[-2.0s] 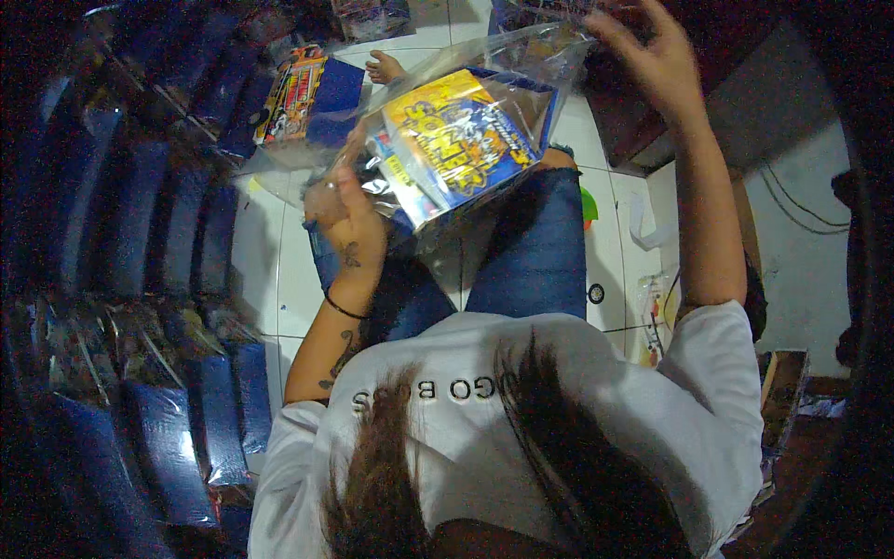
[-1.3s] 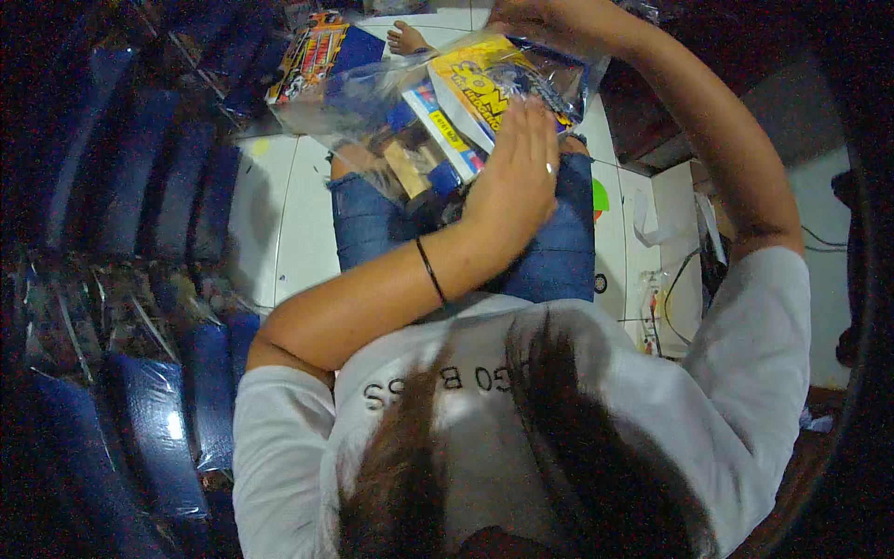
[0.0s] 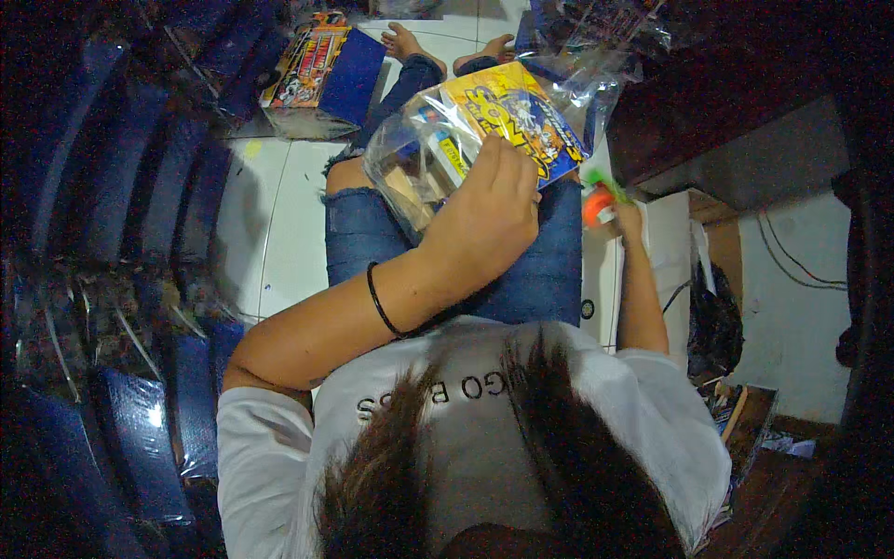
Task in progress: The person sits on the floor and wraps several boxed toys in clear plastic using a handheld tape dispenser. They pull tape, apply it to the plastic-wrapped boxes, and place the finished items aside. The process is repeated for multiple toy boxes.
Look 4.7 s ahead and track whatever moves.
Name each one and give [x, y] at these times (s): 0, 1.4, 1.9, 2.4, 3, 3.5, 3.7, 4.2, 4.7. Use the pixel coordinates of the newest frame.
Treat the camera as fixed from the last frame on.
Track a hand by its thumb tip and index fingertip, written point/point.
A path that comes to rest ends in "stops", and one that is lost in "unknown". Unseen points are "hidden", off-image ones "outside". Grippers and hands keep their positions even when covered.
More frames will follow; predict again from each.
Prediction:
plastic-wrapped Sonic toy truck: [472, 144] [495, 135] [493, 143] [487, 142] [492, 104] [505, 181] [498, 184] [476, 188] [482, 179]
green and orange tape dispenser: [602, 203] [575, 279] [624, 246] [671, 271] [671, 271] [671, 271] [671, 271] [671, 271] [617, 262]
left hand: [522, 205]/[508, 177] [519, 196]/[550, 159] [502, 116]/[508, 73] [388, 157]/[393, 117] outside [342, 178]/[328, 207] [370, 170]/[348, 160] [489, 166]/[481, 157] [482, 160]/[469, 162]
right hand: [610, 195]/[622, 191] [582, 303]/[592, 256] [630, 246]/[633, 242] [476, 253]/[545, 181] [604, 184]/[603, 161] [593, 141]/[595, 98] [525, 172]/[516, 153] [498, 159]/[497, 151] [607, 247]/[606, 256]

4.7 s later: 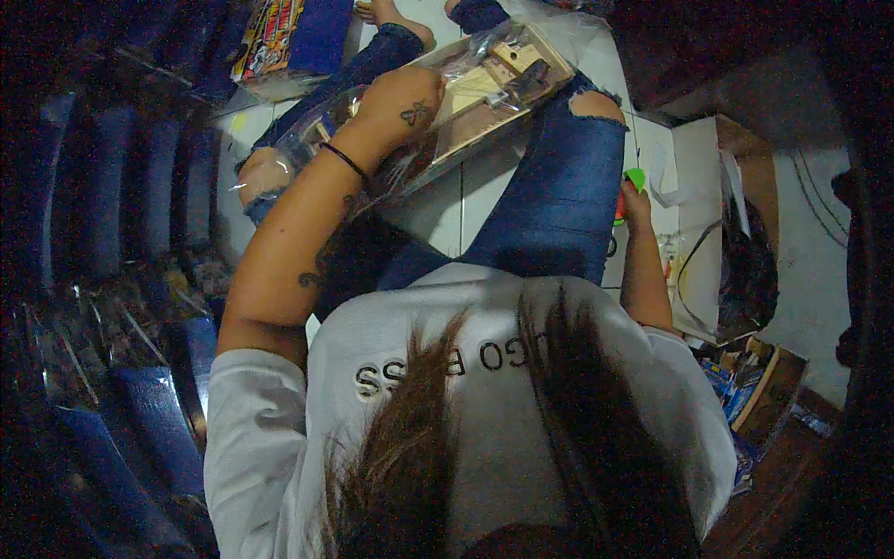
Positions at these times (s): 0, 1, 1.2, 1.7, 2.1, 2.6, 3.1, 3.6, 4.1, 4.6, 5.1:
plastic-wrapped Sonic toy truck: [440, 115] [442, 114] [440, 119] [438, 117] [443, 117] [440, 120] [433, 125] [447, 108] [440, 103] [476, 107] [486, 127]
green and orange tape dispenser: [627, 193] [367, 34] [391, 27] [530, 55] [417, 22] [418, 38] [462, 73] [506, 182] [626, 146] [611, 140] [611, 140]
left hand: [435, 94]/[424, 99] [450, 98]/[444, 98] [451, 101]/[448, 101] [447, 95]/[443, 95] [455, 103]/[451, 107] [458, 104]/[454, 106] [456, 105]/[452, 104] [439, 87]/[431, 89] [451, 56]/[434, 52] [347, 1]/[413, 46] [427, 110]/[401, 96]
right hand: [618, 176]/[620, 185] [441, 0]/outside [440, 6]/outside [606, 39]/[590, 6] outside [458, 9]/[460, 1] [534, 75]/[516, 29] [528, 202]/[523, 163] [630, 146]/[654, 145] [501, 12]/[488, 25] outside

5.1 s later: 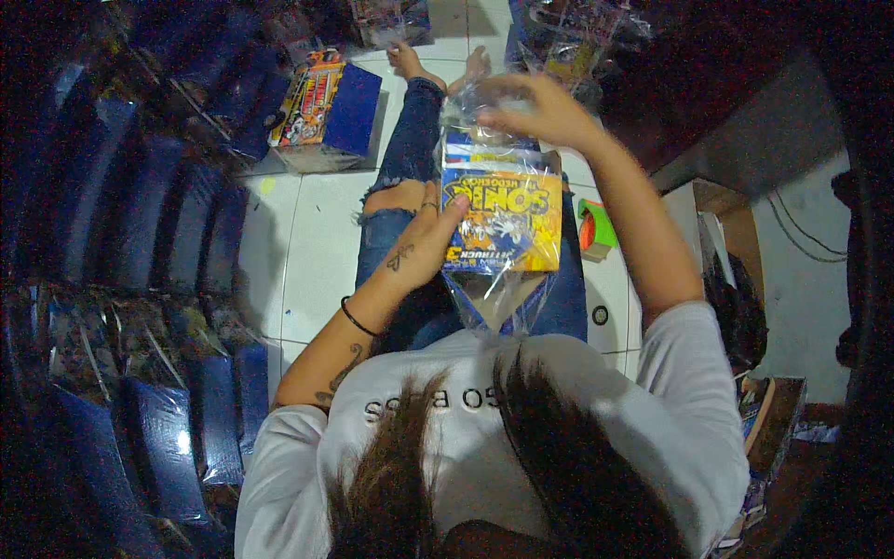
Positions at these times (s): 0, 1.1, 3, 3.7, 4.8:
plastic-wrapped Sonic toy truck: [500, 217] [491, 213] [482, 205] [459, 159] [494, 191]
left hand: [454, 200]/[427, 185] [496, 316]/[514, 211] [524, 241]/[556, 196] [473, 85]/[445, 109] [490, 258]/[491, 131]
right hand: [504, 99]/[503, 49] [589, 198]/[611, 182] [574, 226]/[574, 201] [558, 113]/[511, 106] [489, 267]/[494, 178]

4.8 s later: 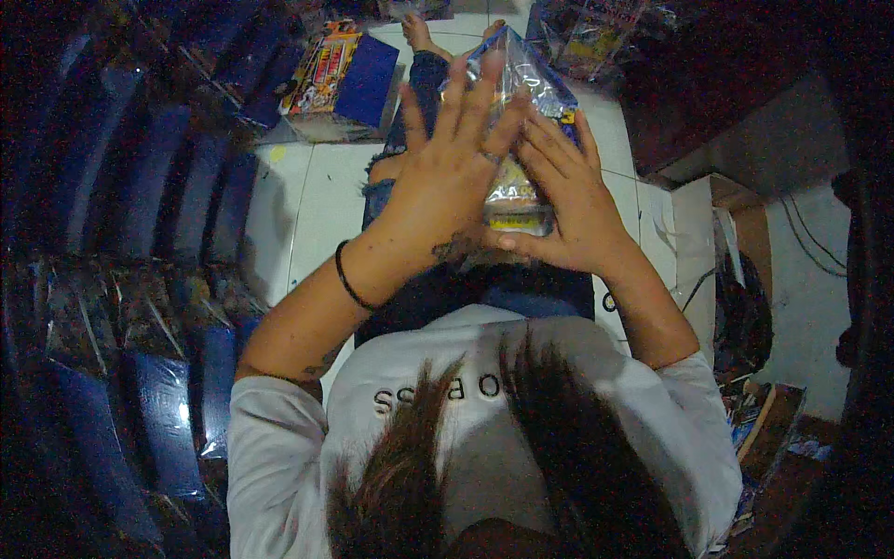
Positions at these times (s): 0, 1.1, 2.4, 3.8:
plastic-wrapped Sonic toy truck: [510, 154] [517, 175] [503, 161] [466, 184]
green and orange tape dispenser: hidden [377, 139] [594, 204] [607, 220]
left hand: [502, 226]/[510, 90] [523, 237]/[539, 158] [446, 166]/[409, 124] [391, 125]/[401, 117]
right hand: [501, 234]/[511, 139] [441, 138]/[437, 92] [598, 205]/[601, 184] [549, 116]/[549, 102]

